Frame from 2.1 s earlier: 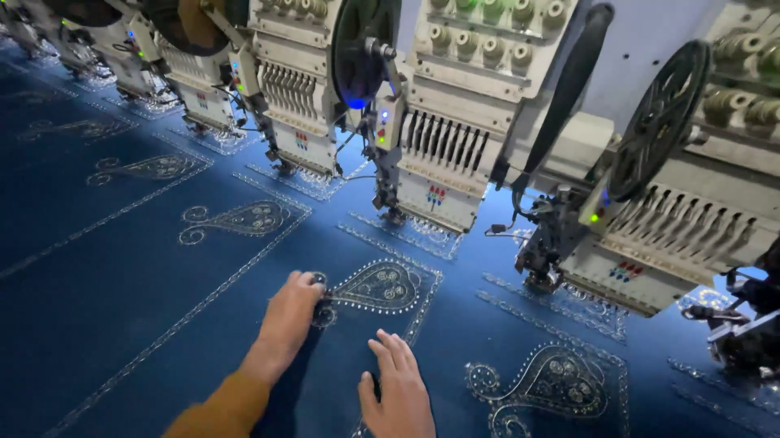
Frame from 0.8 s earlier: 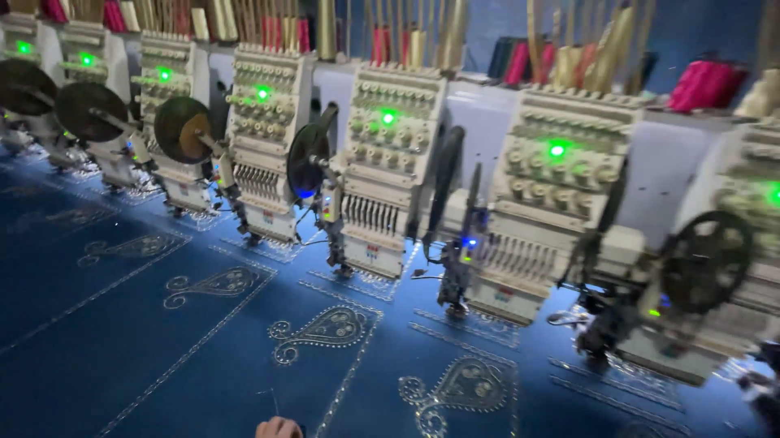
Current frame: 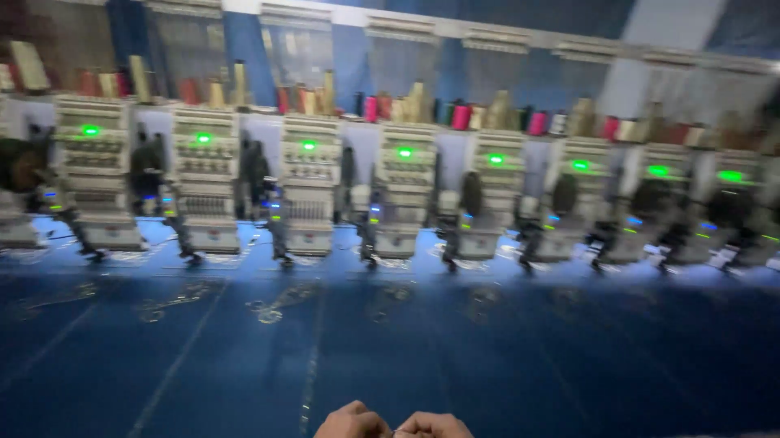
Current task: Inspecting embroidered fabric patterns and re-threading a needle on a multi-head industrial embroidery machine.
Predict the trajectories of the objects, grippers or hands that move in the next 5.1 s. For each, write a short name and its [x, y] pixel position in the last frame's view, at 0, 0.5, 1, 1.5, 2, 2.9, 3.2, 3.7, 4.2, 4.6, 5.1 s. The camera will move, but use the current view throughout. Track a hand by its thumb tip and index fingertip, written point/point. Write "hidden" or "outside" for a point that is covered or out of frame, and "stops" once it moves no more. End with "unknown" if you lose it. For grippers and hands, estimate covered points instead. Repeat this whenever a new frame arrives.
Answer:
left hand: [390, 431]/outside outside outside outside unknown

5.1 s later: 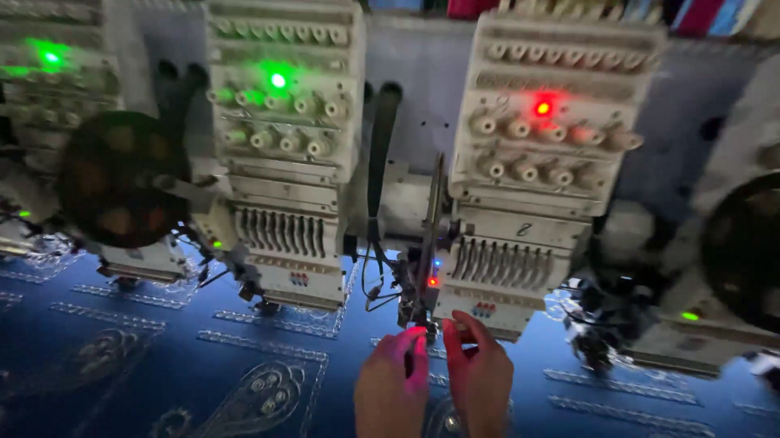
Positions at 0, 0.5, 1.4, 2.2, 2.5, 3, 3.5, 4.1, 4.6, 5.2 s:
thin embroidery thread: hidden hidden hidden [452, 313] [449, 309] [451, 309] [451, 307] [450, 307] [459, 297] [434, 340]
left hand: [425, 344]/[422, 328] [445, 329]/[447, 328] [447, 316]/[445, 328] [443, 303]/[453, 303] [440, 304]/[443, 321] [441, 306]/[446, 307] [444, 304]/[443, 310] [444, 301]/[443, 309] [440, 335]/[429, 352] [429, 348]/[427, 361]
right hand: [447, 325]/[453, 317] [459, 364]/[460, 350] [455, 357]/[454, 309] [464, 310]/[460, 308] [460, 309]/[459, 303] [461, 302]/[462, 306] [462, 304]/[468, 309] [459, 302]/[464, 307] [485, 270]/[479, 263] [453, 347]/[445, 327]

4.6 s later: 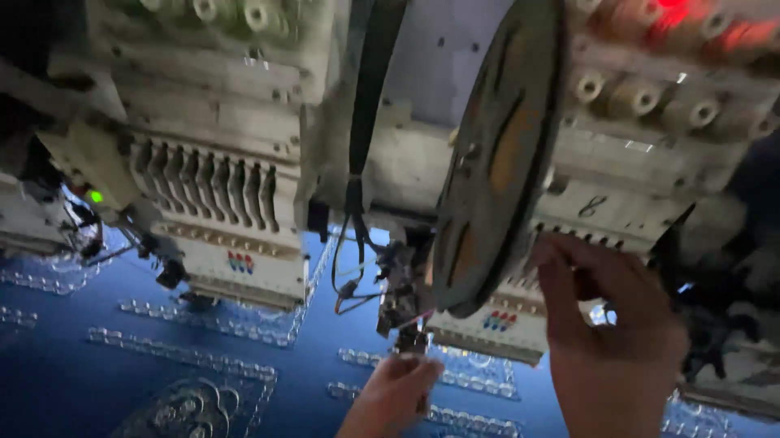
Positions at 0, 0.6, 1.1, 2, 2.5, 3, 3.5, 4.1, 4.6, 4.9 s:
thin embroidery thread: [485, 304] [431, 364] [443, 345] [445, 337] [439, 342] [440, 402] [420, 393] [429, 374] stops
left hand: [441, 358]/[424, 385] [422, 377]/[419, 396] [433, 340]/[435, 357] [432, 335]/[431, 355] [432, 348]/[425, 371] [435, 370]/[438, 380] [421, 401]/[413, 411] [420, 365]/[424, 377] [426, 358]/[422, 389] [422, 368]/[423, 372]
right hand: [552, 259]/[541, 247] [465, 382]/[453, 348] [456, 349]/[456, 352] [454, 340]/[454, 333] [448, 345]/[450, 337] outside [405, 432]/[407, 406] [441, 380]/[431, 376] stops

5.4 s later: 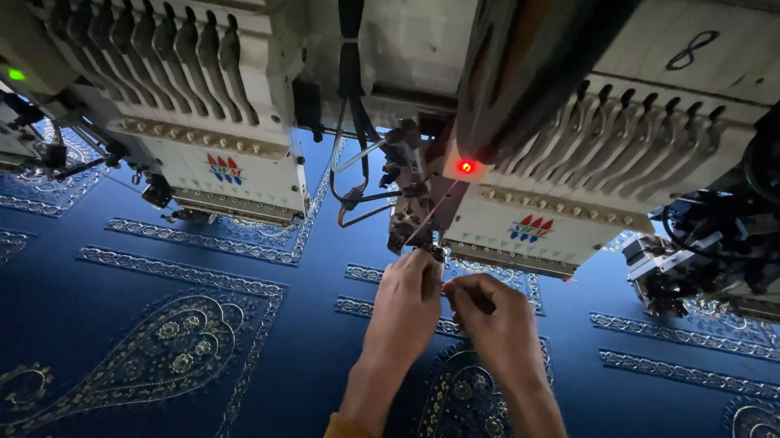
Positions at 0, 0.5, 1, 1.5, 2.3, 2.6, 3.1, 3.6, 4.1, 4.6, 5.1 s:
thin embroidery thread: [442, 280] [448, 265] [449, 263] [448, 266] [452, 264] [451, 269] [358, 287] [376, 294] [382, 292] [453, 321] [498, 317]
left hand: [434, 267]/[435, 284] [433, 271]/[441, 252] [435, 273]/[445, 252] [437, 274]/[447, 252] [444, 268]/[446, 262] [443, 278]/[444, 272] [261, 304]/[267, 299] [292, 323]/[297, 335] [316, 320]/[313, 335] [431, 395]/[430, 399] outside/[458, 423]
right hand: [451, 291]/[444, 290] [455, 274]/[452, 278] [454, 277]/[451, 278] [454, 276]/[451, 272] [461, 272]/[460, 264] [474, 282]/[470, 272] [453, 298]/[459, 262] [453, 297]/[442, 270] [461, 293]/[455, 268] [458, 286]/[455, 276] [539, 275]/[533, 264]

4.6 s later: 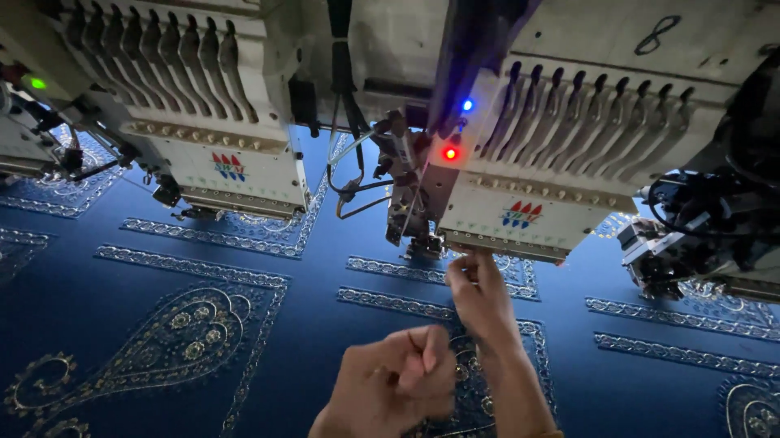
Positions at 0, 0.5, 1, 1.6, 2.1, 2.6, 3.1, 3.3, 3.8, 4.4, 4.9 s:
thin embroidery thread: [446, 298] [486, 291] [437, 271] [440, 273] [456, 278] [446, 294] hidden hidden hidden hidden hidden
left hand: [424, 362]/[422, 364] [444, 401]/[446, 382] [378, 305]/[369, 312] [391, 293]/[396, 296] [412, 306]/[415, 303] [409, 311]/[412, 311] unknown
right hand: [452, 267]/[449, 259] [526, 253]/[522, 244] [491, 256]/[485, 277] [483, 254]/[481, 261] [499, 265]/[505, 251] [480, 286]/[475, 298] unknown

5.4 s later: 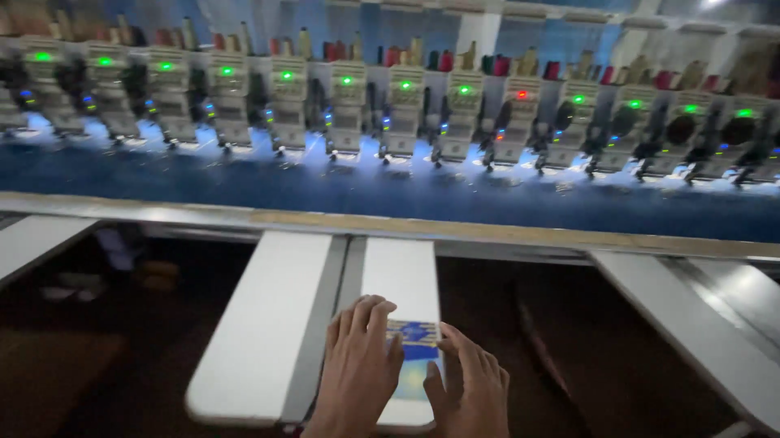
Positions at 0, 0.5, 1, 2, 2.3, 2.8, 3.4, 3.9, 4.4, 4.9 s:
left hand: [399, 340]/[393, 311] outside outside [287, 425]/[272, 375] [370, 363]/[361, 329] [453, 252]/[445, 237] [481, 208]/[475, 200] [453, 186]/[452, 186] [433, 190]/[433, 189] [429, 197]/[429, 198]
right hand: [430, 367]/[441, 325] outside outside outside/[347, 413] [409, 370]/[413, 352] [472, 259]/[472, 250] [495, 208]/[493, 206] [466, 184]/[465, 187] [447, 197]/[444, 196] [438, 196]/[437, 195]

